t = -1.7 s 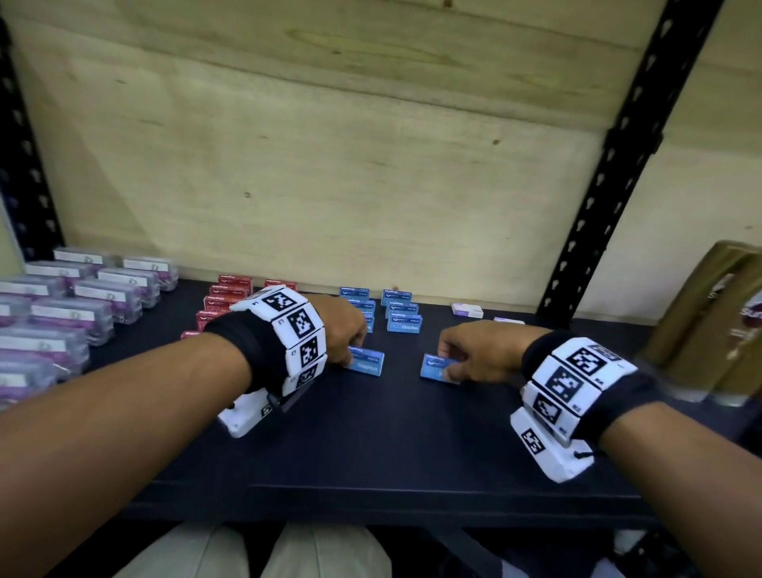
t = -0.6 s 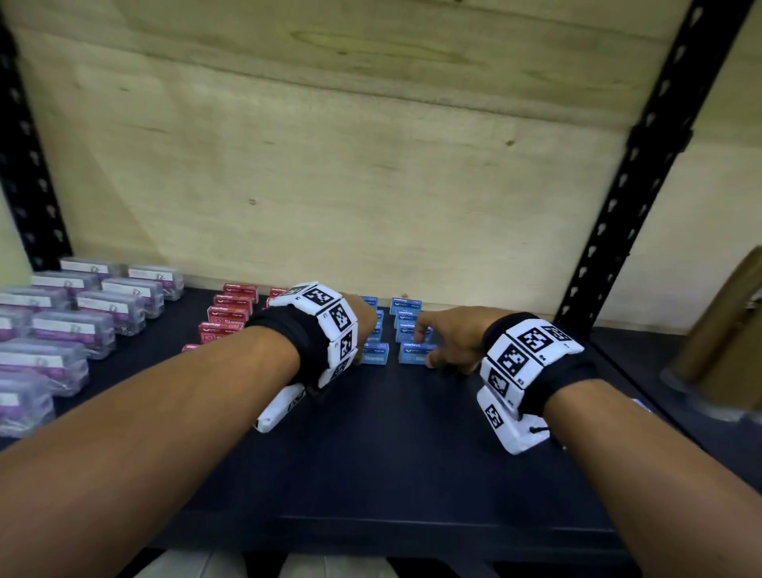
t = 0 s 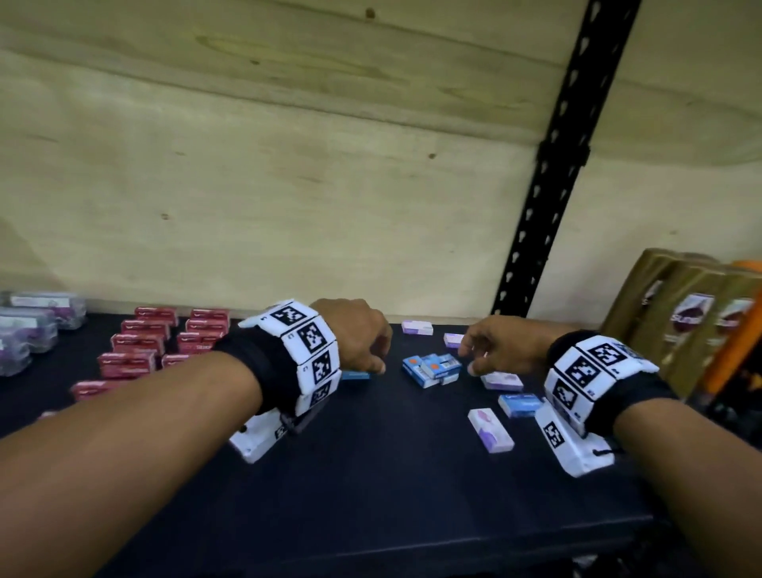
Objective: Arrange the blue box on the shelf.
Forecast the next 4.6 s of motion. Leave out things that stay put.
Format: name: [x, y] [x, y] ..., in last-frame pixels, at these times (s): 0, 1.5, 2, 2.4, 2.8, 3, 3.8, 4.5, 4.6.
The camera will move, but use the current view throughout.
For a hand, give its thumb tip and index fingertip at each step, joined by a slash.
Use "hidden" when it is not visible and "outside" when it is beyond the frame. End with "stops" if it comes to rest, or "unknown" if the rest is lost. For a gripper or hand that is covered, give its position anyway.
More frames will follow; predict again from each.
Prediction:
blue staples box: [419, 373] [423, 378] [383, 366] [290, 403] [285, 398] [284, 398] [282, 392] [291, 389] [292, 389]
blue staples box: [439, 365] [478, 357] [433, 368] [370, 396] [337, 393] [339, 393] [339, 393] [349, 388] [349, 387]
left hand: [387, 367]/[385, 353] [410, 363]/[398, 368] [371, 349]/[361, 358] [283, 386]/[274, 396] [277, 386]/[279, 384] [275, 396]/[275, 385] [268, 385]/[268, 374] [280, 387]/[279, 373] [281, 386]/[280, 373]
right hand: [469, 374]/[462, 360] [480, 349]/[481, 358] [435, 361]/[437, 366] [374, 389]/[374, 386] [340, 391]/[340, 386] [344, 374]/[346, 367] [356, 353]/[346, 349] [358, 390]/[360, 376] [358, 389]/[361, 375]

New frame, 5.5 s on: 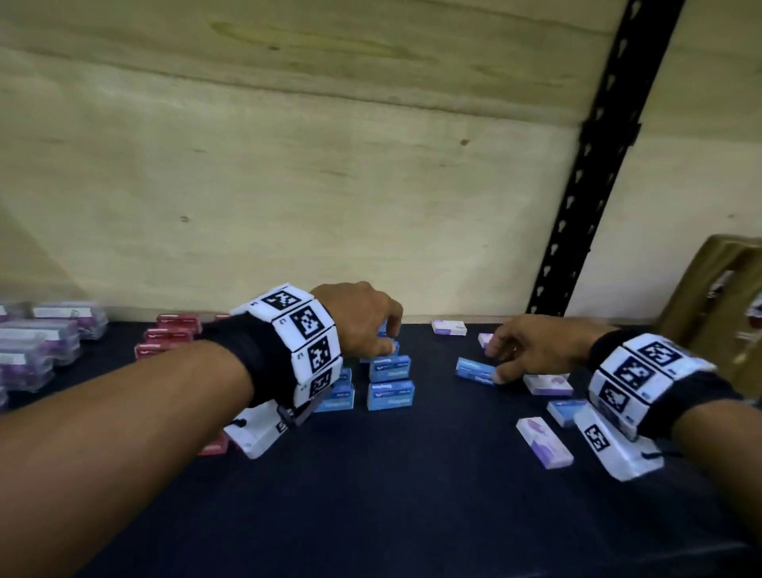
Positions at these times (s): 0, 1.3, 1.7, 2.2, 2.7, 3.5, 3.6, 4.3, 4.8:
blue staples box: [566, 412] [586, 413] [543, 381] [359, 423] [335, 436] [341, 428] [341, 428] [340, 429] [331, 431]
blue staples box: [476, 372] [614, 345] [587, 332] [435, 406] [410, 422] [407, 424] [406, 425] [402, 424] [400, 426]
left hand: [398, 347]/[394, 337] [581, 423]/[568, 392] [532, 387]/[535, 369] [345, 427]/[352, 407] [322, 445]/[319, 419] [331, 433]/[323, 411] [333, 432]/[324, 410] [333, 432]/[324, 412] [339, 419]/[320, 397]
right hand: [489, 381]/[488, 361] [627, 331]/[608, 321] [593, 318]/[564, 314] [436, 405]/[418, 391] [420, 435]/[419, 406] [424, 436]/[425, 417] [424, 436]/[423, 417] [414, 435]/[420, 415] [438, 438]/[432, 410]

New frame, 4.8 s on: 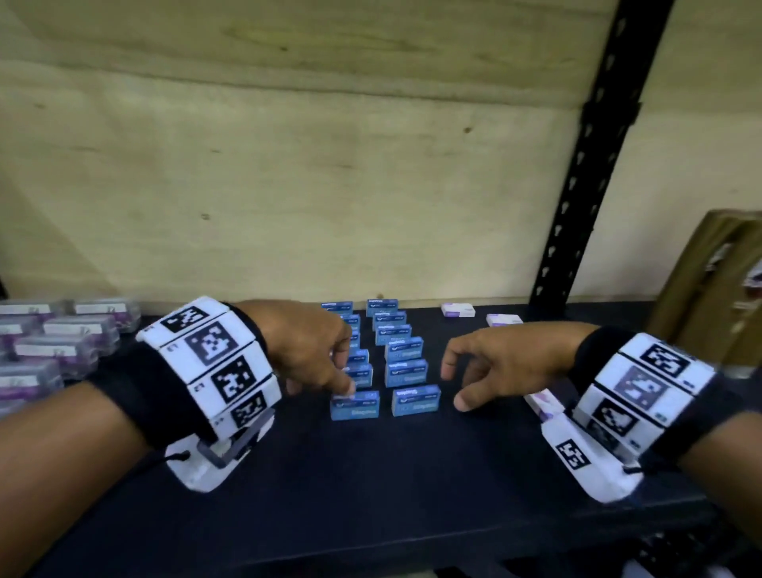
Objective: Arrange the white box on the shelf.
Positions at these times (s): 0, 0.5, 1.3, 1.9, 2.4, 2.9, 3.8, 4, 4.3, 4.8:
small white and purple box: [504, 319] [504, 319] [501, 315] [498, 304] [501, 303] [503, 302] stops
small white and purple box: [557, 364] [557, 364] [557, 364] [557, 364] [557, 364] [557, 364] [553, 359] [534, 353] [527, 348] [507, 337]
small white and purple box: [556, 343] [556, 343] [556, 343] [556, 343] [556, 343] [556, 343] [557, 341] [555, 340] [553, 340] [535, 324]
left hand: [362, 392]/[343, 374] [443, 303]/[433, 295] [454, 315]/[446, 301] [447, 299]/[447, 298] unknown
right hand: [452, 408]/[446, 383] [527, 326]/[519, 308] [515, 324]/[512, 312] [505, 305]/[500, 304] [509, 303]/[505, 301] [517, 307]/[508, 293] [553, 348]/[559, 336] [556, 351]/[560, 339] [556, 360]/[560, 349] [541, 333]/[538, 327]

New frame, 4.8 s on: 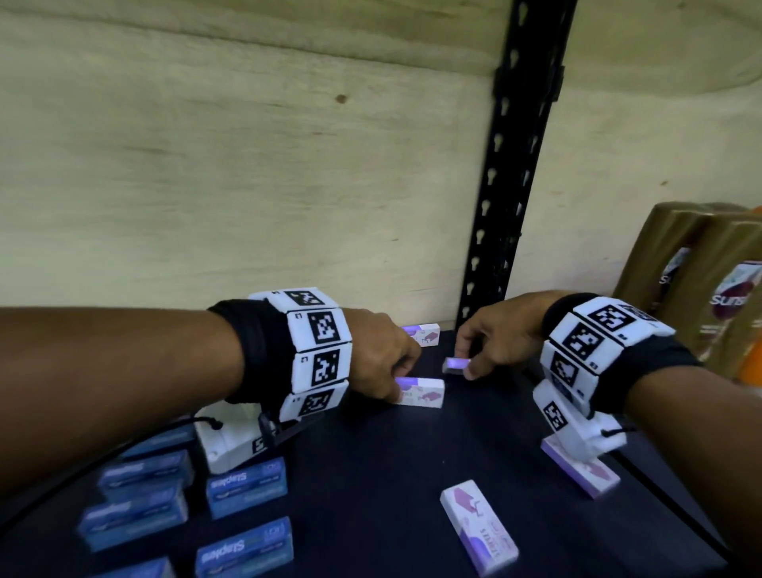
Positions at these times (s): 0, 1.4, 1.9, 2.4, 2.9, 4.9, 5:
small white and purple box: [419, 392] [385, 363] [385, 365] [391, 361] stops
small white and purple box: [457, 366] [432, 353] stops
small white and purple box: [479, 527] [479, 527] [479, 527] [476, 514] [426, 438] hidden hidden
small white and purple box: [581, 467] [581, 467] [581, 467] [581, 465] [506, 417] [459, 381] [456, 380]
left hand: [405, 391]/[400, 373] [360, 365]/[353, 355] [402, 365]/[397, 337] [474, 527]/[512, 492] [418, 438]/[399, 442] unknown
right hand: [465, 377]/[463, 366] [444, 354]/[444, 340] [477, 375]/[499, 370] [577, 476]/[602, 462] [522, 446]/[513, 415] [475, 390]/[476, 372] [471, 386]/[473, 370]

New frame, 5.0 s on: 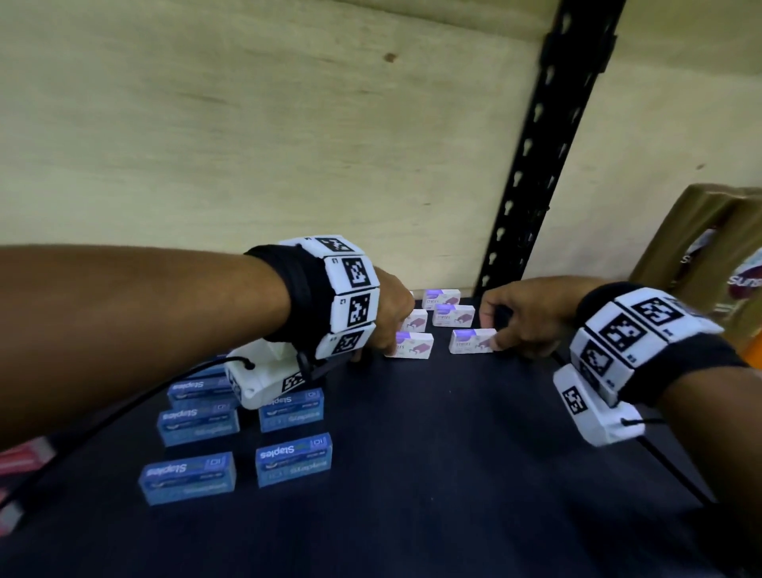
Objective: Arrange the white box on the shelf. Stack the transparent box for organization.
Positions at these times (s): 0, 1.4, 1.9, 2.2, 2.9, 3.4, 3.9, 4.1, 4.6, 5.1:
right hand: [487, 347]/[489, 332] [478, 352]/[484, 315] [286, 269]/[317, 236] outside unknown

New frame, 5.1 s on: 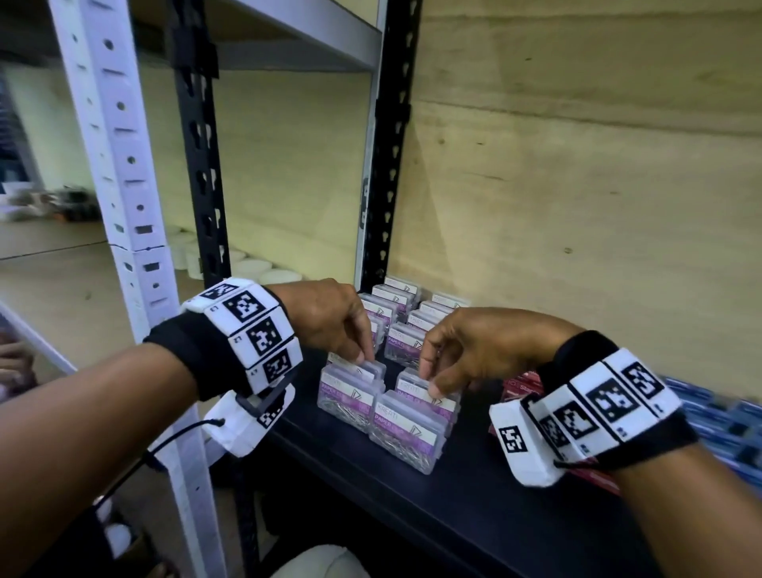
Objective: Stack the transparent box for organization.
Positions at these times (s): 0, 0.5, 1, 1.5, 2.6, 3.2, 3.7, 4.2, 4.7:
transparent paper clip box: [406, 344] [406, 344] [406, 344] [406, 344] [411, 350] [417, 367] [426, 380] [433, 384] [435, 384]
transparent paper clip box: [375, 333] [375, 333] [375, 333] [375, 333] [360, 329] [367, 349] [373, 358] stops
left hand: [366, 361]/[377, 363] [368, 361]/[378, 363] [373, 371]/[385, 370] [368, 386]/[382, 375] [362, 304]/[370, 306] [368, 331]/[378, 330] [374, 347]/[382, 348] [371, 353]/[383, 355] [383, 307]/[385, 302]
right hand: [426, 398]/[420, 383] [427, 399]/[422, 386] [427, 404]/[419, 392] [411, 404]/[410, 389] [413, 340]/[405, 325] [432, 365]/[414, 350] [445, 388]/[425, 370] [456, 395]/[431, 376] [440, 333]/[436, 318]

